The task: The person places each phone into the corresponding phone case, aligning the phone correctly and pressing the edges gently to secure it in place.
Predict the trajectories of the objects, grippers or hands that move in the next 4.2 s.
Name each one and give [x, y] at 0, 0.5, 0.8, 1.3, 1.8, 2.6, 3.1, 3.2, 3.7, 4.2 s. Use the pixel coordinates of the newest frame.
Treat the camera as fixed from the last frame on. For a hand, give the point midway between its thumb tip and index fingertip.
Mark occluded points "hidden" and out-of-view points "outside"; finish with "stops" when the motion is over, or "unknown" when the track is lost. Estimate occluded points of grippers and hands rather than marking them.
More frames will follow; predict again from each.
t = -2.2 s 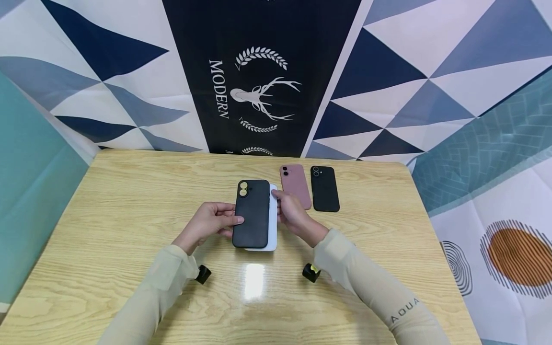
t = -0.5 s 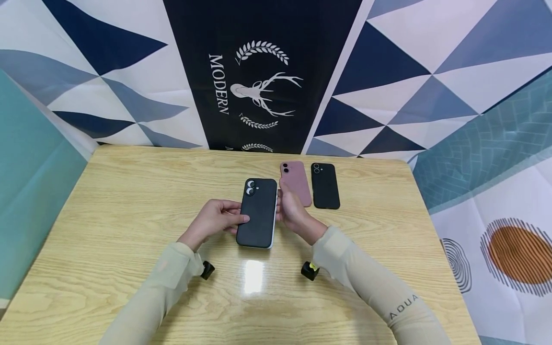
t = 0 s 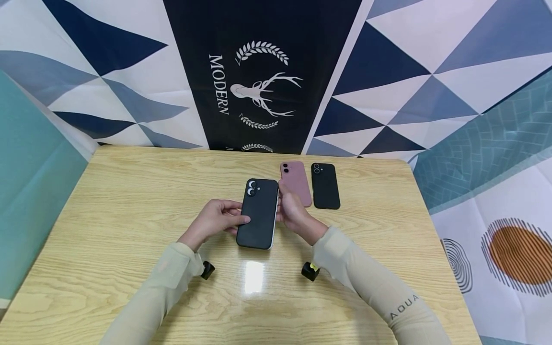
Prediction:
black phone case: [257, 214] [257, 213] [257, 213] [257, 214] [257, 214] [260, 221] [265, 231] [266, 231] [268, 227] [261, 207]
left hand: [256, 214] [255, 214] [257, 216] [257, 218] [256, 219] [249, 198] [252, 205] [253, 207] [255, 209] [243, 196]
right hand: [289, 189] [289, 189] [289, 189] [283, 186] [265, 193] [263, 202] [260, 214] [261, 216] [262, 212] [276, 183]

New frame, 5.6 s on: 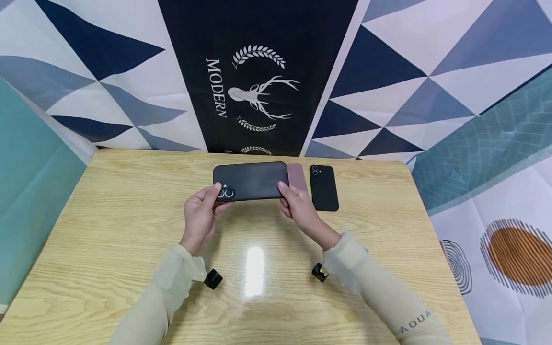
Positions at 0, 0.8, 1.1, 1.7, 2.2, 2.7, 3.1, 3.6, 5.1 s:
black phone case: [251, 181] [255, 185] [257, 184] [255, 187] [253, 189] [255, 189] [254, 190] [253, 198] [261, 207]
left hand: [230, 185] [235, 188] [242, 189] [257, 198] [255, 198] [255, 197] [256, 193] [252, 197] [261, 198]
right hand: [292, 194] [278, 205] [280, 202] [277, 206] [284, 196] [283, 192] [279, 197] [278, 205] [288, 189]

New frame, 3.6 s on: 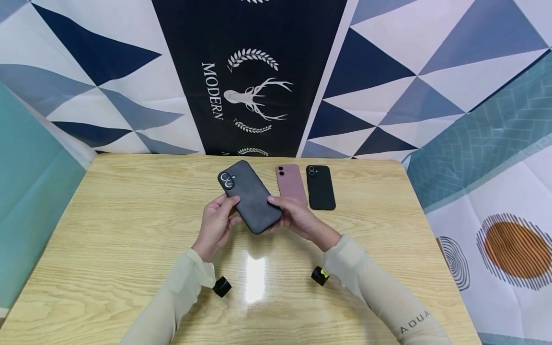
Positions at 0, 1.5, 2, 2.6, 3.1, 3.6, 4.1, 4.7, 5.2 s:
black phone case: [250, 196] [258, 205] [263, 187] [256, 186] stops
right hand: [275, 203] [284, 187] [293, 179] [289, 182] [292, 189] [295, 196] [296, 195] [286, 199] [289, 197]

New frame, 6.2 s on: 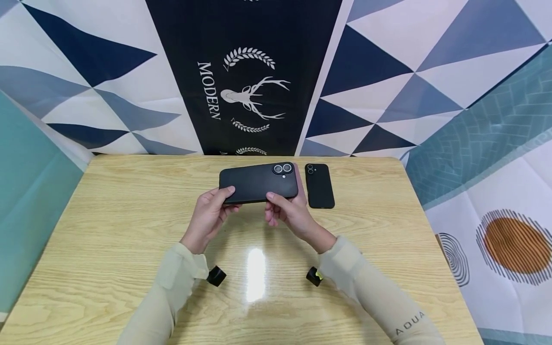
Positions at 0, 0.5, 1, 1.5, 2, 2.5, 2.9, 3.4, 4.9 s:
black phone case: [259, 183] [265, 183] [267, 183] [270, 178] [269, 178] [273, 178] [267, 173] [264, 169] [254, 193]
right hand: [282, 180] [266, 203] [262, 205] [269, 199] [259, 198] [260, 198] [268, 189] [277, 175] [273, 192]

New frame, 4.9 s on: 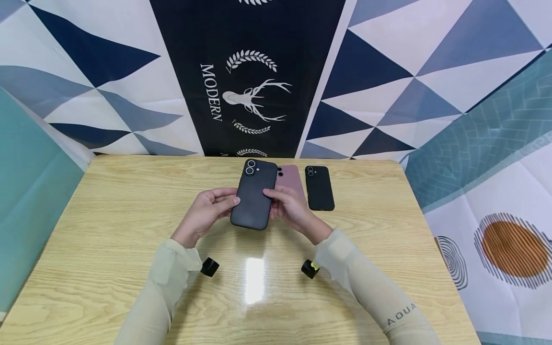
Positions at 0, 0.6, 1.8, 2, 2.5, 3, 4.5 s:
black phone case: [254, 195] [248, 186] [244, 187] stops
right hand: [274, 193] [273, 184] [267, 184] [266, 185] [265, 185] [266, 186] [265, 190]

